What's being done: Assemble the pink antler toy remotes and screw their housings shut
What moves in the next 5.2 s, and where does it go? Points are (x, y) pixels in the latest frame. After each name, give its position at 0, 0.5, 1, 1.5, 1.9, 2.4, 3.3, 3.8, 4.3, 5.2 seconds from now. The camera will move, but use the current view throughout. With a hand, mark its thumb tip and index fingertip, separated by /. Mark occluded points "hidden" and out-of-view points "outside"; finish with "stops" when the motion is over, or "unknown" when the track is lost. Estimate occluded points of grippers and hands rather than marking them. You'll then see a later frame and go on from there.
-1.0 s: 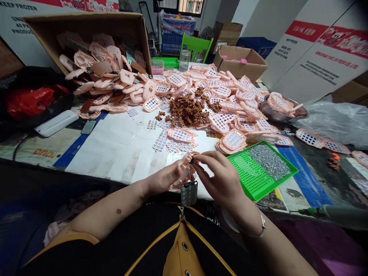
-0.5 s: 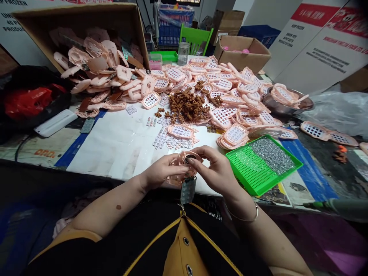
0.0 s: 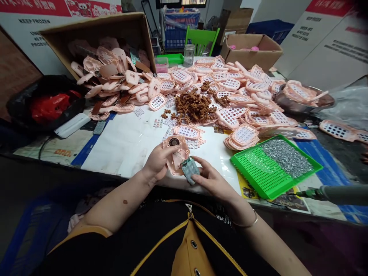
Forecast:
pink back housing shell: (175, 154) (175, 157) (180, 168) (181, 173) (183, 173) (182, 178) (183, 178) (181, 172) (180, 172) (178, 167)
green and brown circuit board: (190, 170) (197, 167) (205, 158) (204, 153) (203, 152) (198, 149) (200, 156) (186, 174) (187, 174) (190, 164)
left hand: (184, 148)/(184, 144) (179, 149)/(179, 147) (187, 160)/(187, 155) (189, 165)/(189, 161) (189, 165)/(190, 161) (185, 156)/(192, 164) (189, 160)/(190, 165) (184, 158)/(183, 155) (182, 160)/(181, 154) (177, 155)/(177, 149)
right hand: (192, 171)/(189, 155) (199, 188)/(194, 168) (211, 150)/(211, 162) (208, 155)/(207, 141) (206, 154)/(207, 153) (198, 149)/(198, 143) (201, 157)/(203, 159) (196, 184)/(189, 175) (193, 185)/(189, 175) (197, 169)/(196, 160)

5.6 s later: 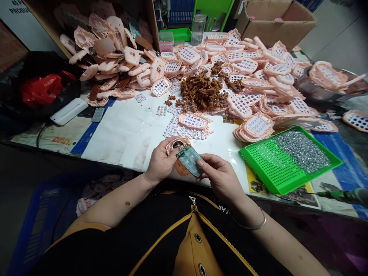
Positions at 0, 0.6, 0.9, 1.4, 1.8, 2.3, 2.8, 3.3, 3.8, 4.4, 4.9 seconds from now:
green and brown circuit board: (191, 161) (189, 162) (189, 161) (190, 160) (188, 160) (187, 160) (184, 163) (182, 164) (183, 164) (181, 160) (180, 160)
left hand: (181, 146)/(181, 139) (183, 148)/(181, 140) (183, 151)/(182, 142) (183, 161)/(185, 143) (187, 154)/(184, 142) (185, 155)/(184, 142) (184, 153)/(186, 144) (184, 153)/(184, 147) (186, 156)/(189, 146) (188, 161)/(188, 146) (186, 161)/(187, 146)
right hand: (197, 162)/(195, 160) (195, 162)/(192, 154) (194, 161)/(191, 155) (195, 160)/(193, 155) (191, 160)/(191, 155) (192, 160)/(189, 151) (187, 164)/(186, 151) (188, 173)/(189, 150) (183, 176)/(183, 149) (189, 165)/(181, 150) (185, 166)/(180, 149)

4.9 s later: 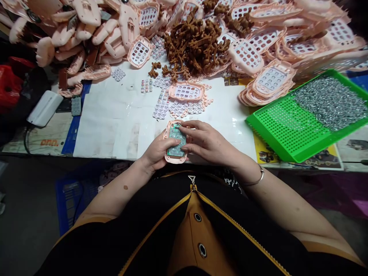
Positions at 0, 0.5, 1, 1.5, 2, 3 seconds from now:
pink back housing shell: (176, 142) (176, 141) (177, 145) (183, 143) (215, 141) (224, 143)
green and brown circuit board: (177, 141) (176, 141) (177, 145) (183, 143) (214, 140) (223, 144)
left hand: (183, 142)/(183, 125) (185, 142)/(184, 124) (188, 143)/(185, 127) (194, 143)/(191, 130) (227, 140)/(226, 132) (240, 144)/(229, 134)

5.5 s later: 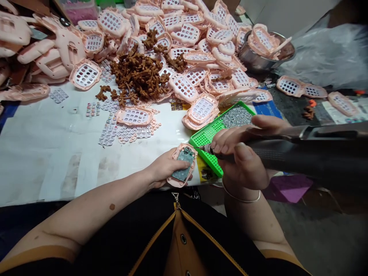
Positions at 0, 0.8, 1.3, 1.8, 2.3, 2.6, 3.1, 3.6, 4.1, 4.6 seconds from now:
pink back housing shell: (182, 165) (176, 161) (175, 158) (177, 154) (178, 154) (178, 156) (178, 155) (180, 155) (178, 156) (122, 154)
green and brown circuit board: (183, 165) (176, 161) (175, 158) (177, 154) (178, 155) (178, 157) (178, 156) (180, 155) (178, 156) (122, 154)
electric screwdriver: (296, 152) (340, 151) (330, 151) (288, 187) (287, 185) (284, 184) (286, 189) (276, 178) (311, 195) (313, 199)
left hand: (193, 166)/(191, 155) (186, 161)/(181, 150) (187, 159)/(180, 148) (188, 153)/(182, 145) (188, 154)/(184, 145) (188, 157)/(186, 146) (189, 155)/(185, 144) (189, 155)/(184, 146) (186, 155)/(183, 145) (108, 142)/(130, 137)
right hand: (243, 149)/(251, 134) (263, 139)/(282, 126) (269, 139)/(282, 130) (231, 189)/(229, 167) (236, 189)/(243, 162) (237, 191)/(247, 164) (236, 194)/(248, 170) (215, 181)/(221, 168) (287, 193)/(311, 165) (194, 159)/(193, 149)

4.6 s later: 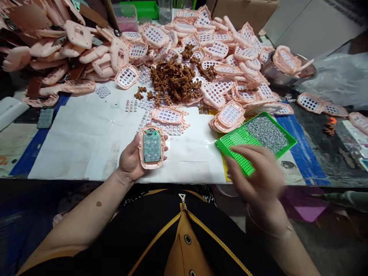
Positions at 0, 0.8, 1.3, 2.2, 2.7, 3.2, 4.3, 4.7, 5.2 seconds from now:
pink back housing shell: (152, 146) (147, 147) (146, 150) (147, 154) (158, 156) (152, 150) (164, 161) (163, 162) (164, 164)
green and brown circuit board: (152, 146) (147, 147) (148, 149) (148, 153) (159, 158) (152, 151) (165, 162) (163, 162) (165, 165)
brown antler piece: hidden hidden hidden (186, 126) (184, 161) (179, 146) (176, 136) (173, 136) (177, 142)
left hand: (143, 134)/(159, 133) (135, 133)/(154, 133) (135, 137)/(151, 136) (135, 142)/(155, 138) (146, 148)/(169, 141) (140, 140)/(167, 139) (159, 142)/(179, 150) (159, 142)/(178, 151) (164, 146)/(181, 157)
right hand: (221, 158)/(221, 149) (192, 130)/(192, 128) (179, 114)/(179, 114) (186, 123)/(183, 125) (181, 151)/(181, 146) (183, 146)/(181, 144) (183, 140)/(186, 138) (179, 142)/(183, 140) (176, 138)/(174, 136)

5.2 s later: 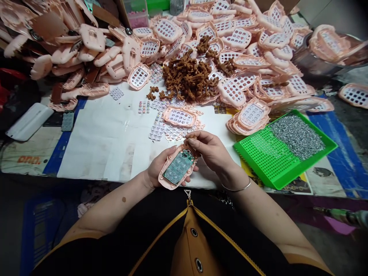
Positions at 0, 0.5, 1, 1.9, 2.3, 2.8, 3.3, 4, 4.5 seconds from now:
pink back housing shell: (178, 166) (179, 167) (177, 167) (158, 155) (160, 155) (168, 160) (170, 169) (170, 166) (170, 152)
green and brown circuit board: (178, 167) (180, 168) (177, 168) (159, 154) (161, 155) (170, 160) (171, 169) (171, 166) (171, 152)
brown antler piece: (191, 145) (194, 144) (192, 148) (157, 129) (157, 129) (172, 132) (179, 139) (178, 138) (172, 123)
pink front cover with keypad holes: (252, 114) (252, 114) (252, 114) (253, 111) (237, 112) (190, 151) (201, 162) (202, 162) (200, 153)
left hand: (177, 147)/(195, 159) (179, 147)/(196, 160) (177, 148)/(194, 160) (147, 141)/(168, 139) (147, 142)/(172, 138) (160, 145)/(180, 146) (160, 153)/(183, 154) (161, 150)/(181, 158) (170, 138)/(176, 138)
right hand: (190, 140)/(188, 137) (188, 145)/(189, 142) (190, 139)/(186, 139) (241, 120)/(243, 121) (237, 131)/(236, 130) (198, 173)/(189, 173) (216, 152)/(189, 151) (209, 162)/(187, 151) (198, 159)/(187, 147)

